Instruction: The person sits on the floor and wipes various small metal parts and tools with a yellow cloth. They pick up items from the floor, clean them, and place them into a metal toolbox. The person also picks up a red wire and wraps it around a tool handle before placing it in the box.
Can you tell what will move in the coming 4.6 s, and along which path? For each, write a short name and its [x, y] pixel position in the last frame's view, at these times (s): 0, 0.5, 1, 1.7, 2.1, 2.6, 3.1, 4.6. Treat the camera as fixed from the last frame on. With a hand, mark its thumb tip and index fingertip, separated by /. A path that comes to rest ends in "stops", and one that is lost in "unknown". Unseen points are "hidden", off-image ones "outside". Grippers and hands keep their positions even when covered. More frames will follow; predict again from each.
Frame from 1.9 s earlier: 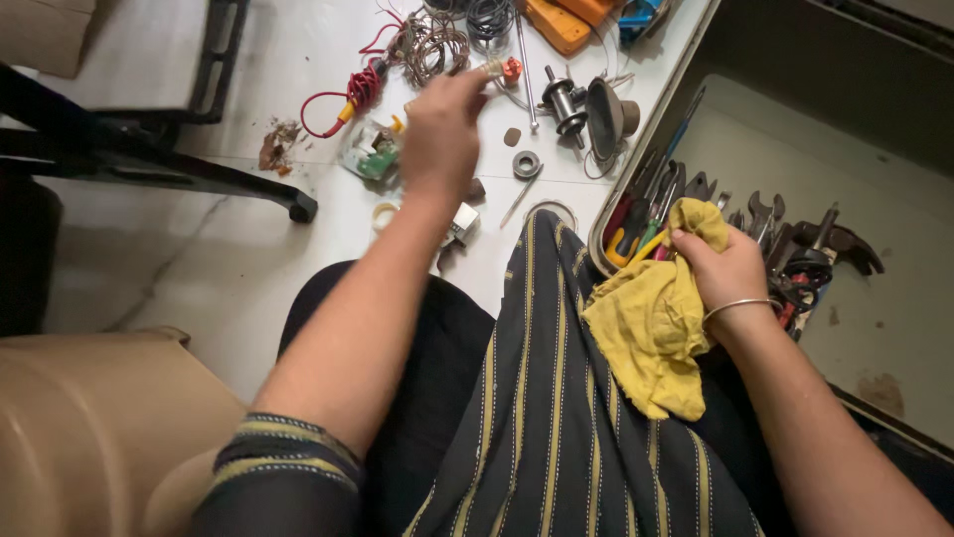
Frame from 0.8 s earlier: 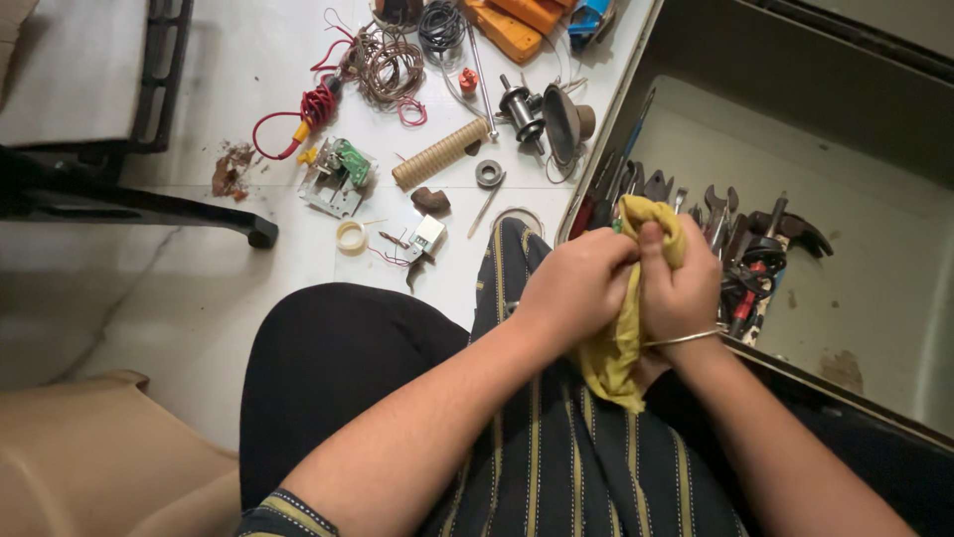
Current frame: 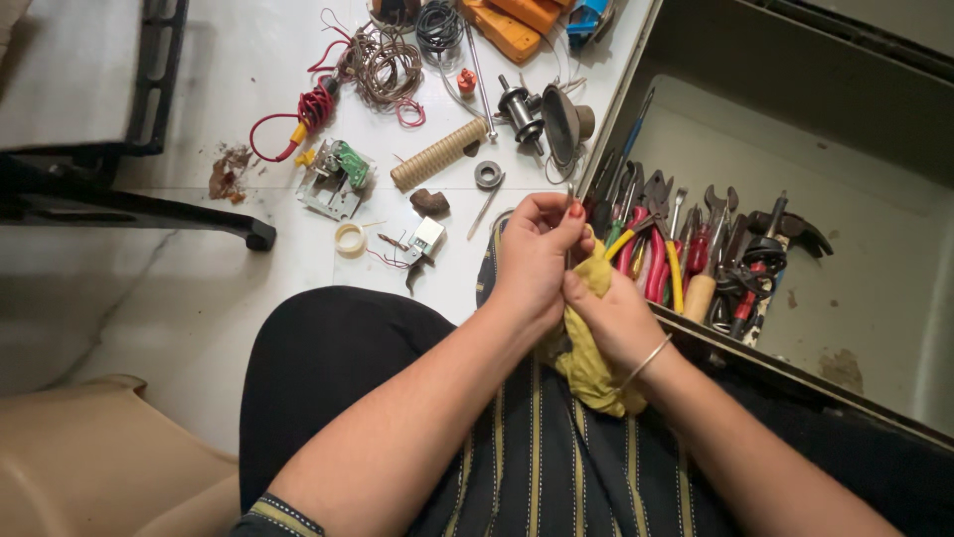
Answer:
yellow cloth: [587, 340] [576, 341] [599, 332] [582, 341] [561, 356] [553, 348] [534, 381] [773, 359]
small steel wrench: [568, 251] [541, 236] [552, 246] [568, 262] [545, 252] [535, 249] [513, 255] [777, 294]
left hand: [576, 210]/[570, 205] [537, 188]/[527, 192] [604, 238]/[591, 238] [563, 210]/[566, 219] [524, 177]/[537, 203] [506, 169]/[520, 186] [489, 154]/[503, 173] [576, 214]/[573, 215]
right hand: [572, 271]/[555, 259] [544, 306]/[552, 293] [589, 276]/[589, 261] [587, 319]/[562, 284] [565, 283]/[539, 305] [556, 285]/[536, 279] [531, 302]/[524, 323] [789, 315]/[820, 326]

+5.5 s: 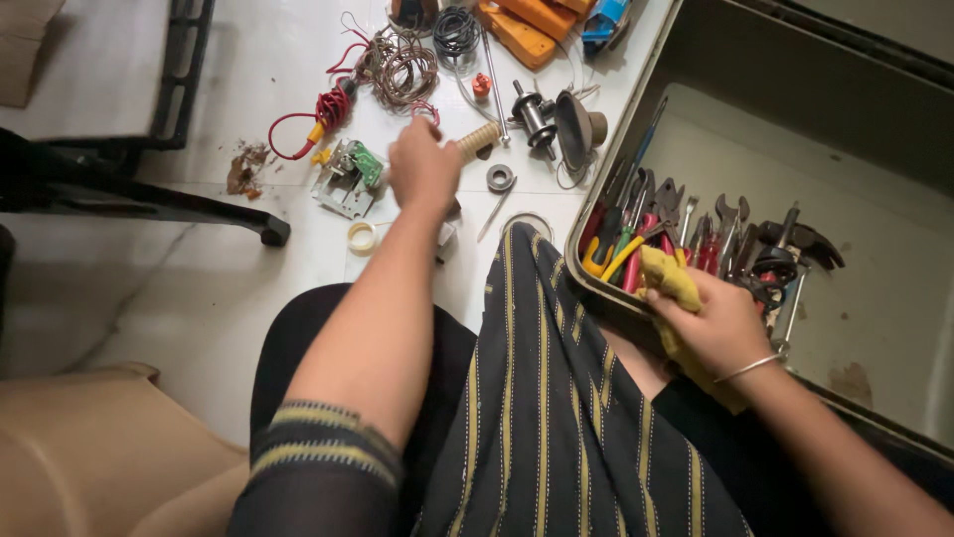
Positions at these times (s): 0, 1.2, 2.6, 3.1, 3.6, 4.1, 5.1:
yellow cloth: [674, 298] [669, 263] [683, 264] [697, 291] [637, 298] [603, 358] [931, 388]
cream ribbed tube: [456, 151] [665, 224] [727, 272] [700, 253] [647, 305] [579, 194] [901, 337]
left hand: [449, 147]/[438, 142] [641, 271]/[620, 266] [706, 313]/[670, 297] [673, 276]/[677, 311] [647, 229]/[662, 229] [534, 144]/[541, 137] [617, 217]/[615, 223]
right hand: [650, 296]/[655, 283] [703, 248]/[659, 255] [764, 217]/[760, 226] [734, 233]/[687, 239] [616, 317]/[612, 293] [610, 314]/[609, 315] [909, 337]/outside

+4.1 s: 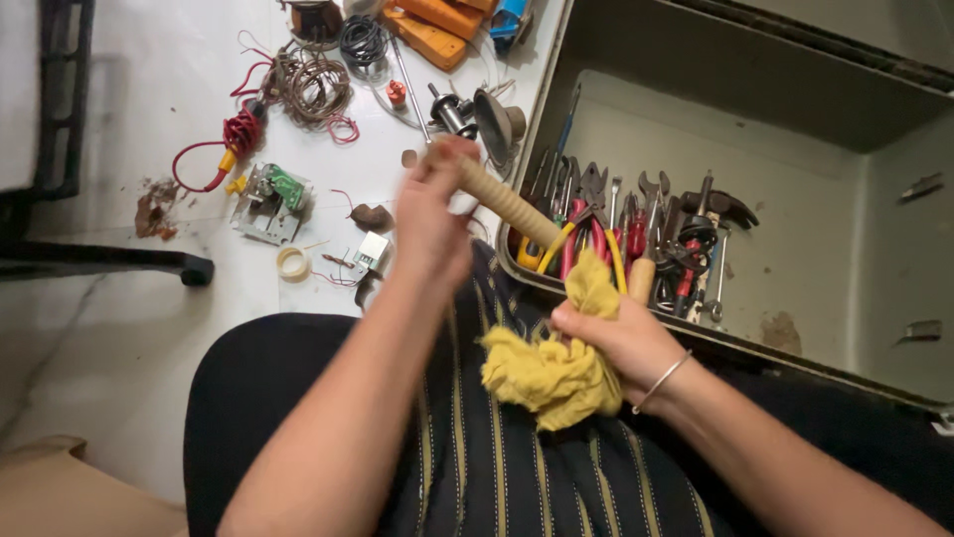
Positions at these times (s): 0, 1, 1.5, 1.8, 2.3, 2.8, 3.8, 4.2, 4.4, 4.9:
yellow cloth: [555, 358] [864, 330] [756, 307] [749, 306] [754, 302] [744, 304] [743, 259] [621, 286] [583, 289] [588, 344]
cream ribbed tube: [504, 200] [830, 288] [722, 276] [719, 274] [719, 274] [721, 276] hidden hidden [728, 271] [728, 271]
left hand: [454, 155]/[460, 147] [546, 216]/[547, 222] [548, 219]/[553, 225] [548, 222]/[554, 224] [548, 223]/[552, 223] [547, 226]/[551, 225] [572, 233]/[577, 230] [599, 265]/[591, 256] [581, 241]/[583, 236] [667, 389]/[665, 364]
right hand: [555, 313]/[555, 314] [838, 287]/[879, 291] [721, 279]/[745, 280] [717, 283]/[749, 285] [729, 287]/[751, 282] [717, 298]/[746, 287] [779, 175]/[745, 203] [723, 198]/[659, 208] [720, 205]/[729, 198] [618, 249]/[596, 249]

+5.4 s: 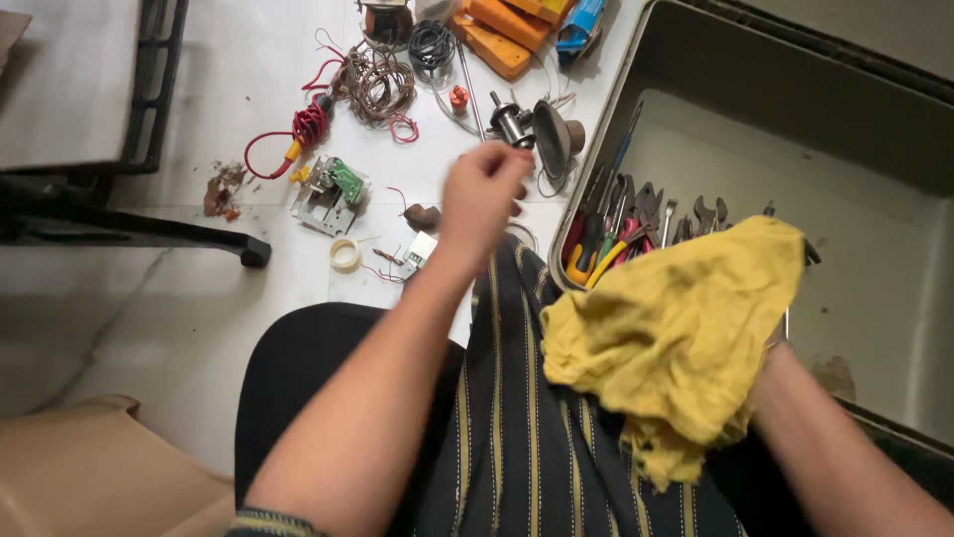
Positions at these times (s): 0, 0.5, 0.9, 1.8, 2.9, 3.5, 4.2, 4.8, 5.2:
yellow cloth: [678, 336] [668, 338] [680, 346] [660, 303] [754, 264] [771, 259] [727, 265] [782, 253] [709, 273]
long thin metal rod: [471, 92] [471, 92] [480, 96] [651, 237] [755, 303] [740, 318] [683, 293] [732, 309] [684, 322]
left hand: [526, 159]/[533, 162] [503, 168]/[502, 147] [484, 153]/[472, 146] [616, 280]/[614, 306] [714, 336]/[702, 357] [700, 361]/[675, 361] [662, 295]/[633, 316] [695, 330]/[680, 340] [685, 326]/[669, 335]
right hand: [731, 243]/[694, 251] [739, 250]/[695, 258] [736, 257]/[697, 267] [710, 235]/[669, 245] [888, 201]/[841, 191] [897, 211]/[838, 202] [797, 225]/[755, 216] [864, 223]/[810, 208] [771, 244]/[727, 226]

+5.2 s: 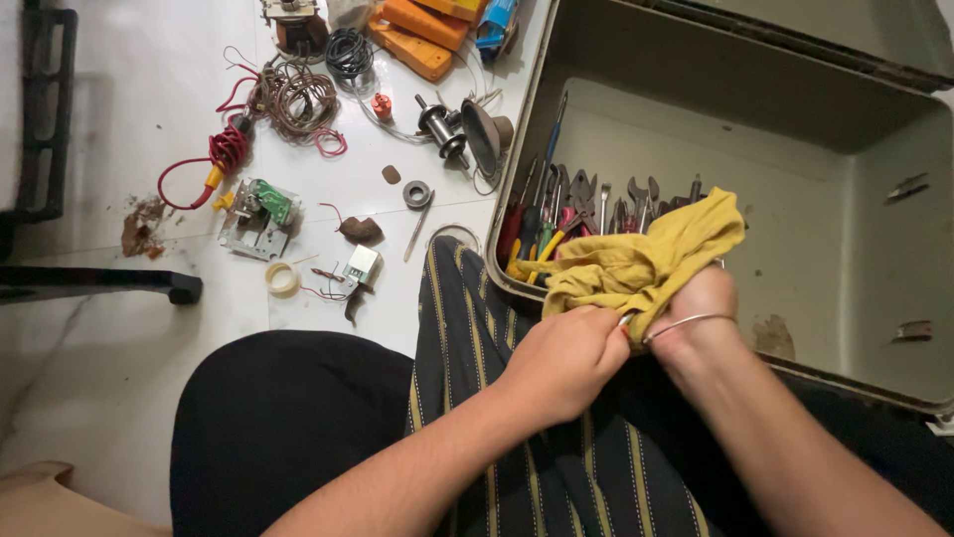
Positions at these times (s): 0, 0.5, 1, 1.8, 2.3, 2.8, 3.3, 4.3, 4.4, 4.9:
yellow cloth: [644, 265] [752, 226] [616, 261] [539, 358] [535, 333] [535, 370] [544, 362] [549, 369] stops
long thin metal rod: [628, 318] [711, 274] [659, 204] [474, 260] [466, 242] [488, 240] [480, 240] [454, 237] [493, 253] [657, 289]
left hand: [623, 330]/[611, 339] [627, 334]/[617, 359] [629, 310]/[620, 327] [412, 186]/[430, 190] [436, 206]/[459, 224] [450, 186]/[484, 202] [427, 172]/[451, 211] [403, 171]/[431, 200] [455, 181]/[479, 211] [548, 223]/[574, 223]
right hand: [697, 230]/[654, 217] [828, 192]/[782, 171] [640, 229]/[611, 235] [527, 335]/[541, 357] [532, 321]/[554, 329] [545, 309]/[540, 322] [547, 297]/[528, 310] [542, 332]/[548, 306] [576, 281]/[589, 268] [649, 241]/[644, 237]

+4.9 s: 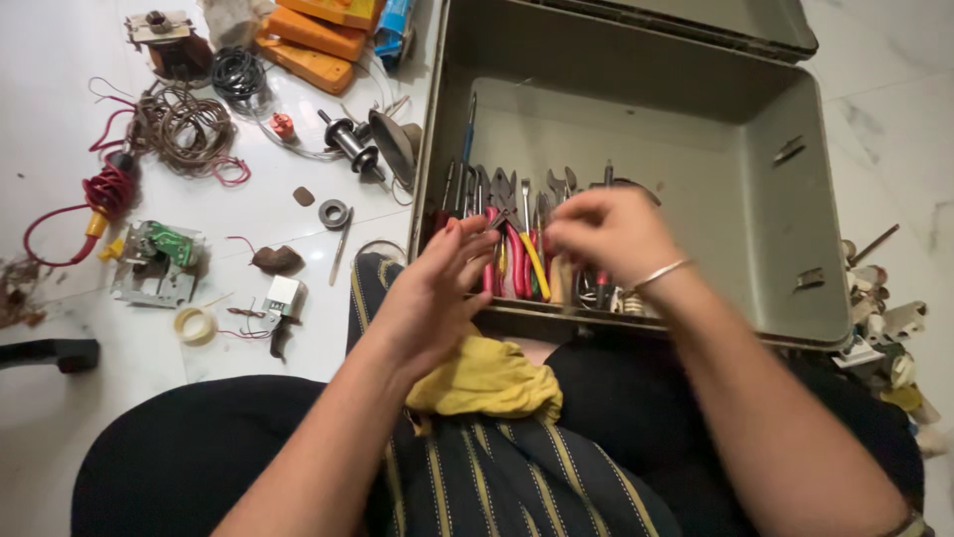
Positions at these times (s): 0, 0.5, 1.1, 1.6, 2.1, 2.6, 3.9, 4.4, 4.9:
long thin metal rod: [568, 276] [681, 245] [671, 253] [659, 259] [657, 261] [656, 261] [641, 266] stops
left hand: [450, 228]/[482, 223] [439, 234]/[458, 239] [443, 230]/[456, 238] [446, 231]/[459, 239] [445, 230]/[459, 240] [444, 231]/[456, 241] [350, 192]/[368, 195] [318, 183]/[314, 193] [259, 191]/[251, 197]
right hand: [557, 230]/[553, 227] [682, 257]/[685, 261] [661, 275]/[662, 279] [656, 270]/[658, 271] [653, 266]/[662, 267] [649, 274]/[657, 275] [458, 279]/[473, 284] [466, 287]/[481, 294] [474, 279]/[490, 288]

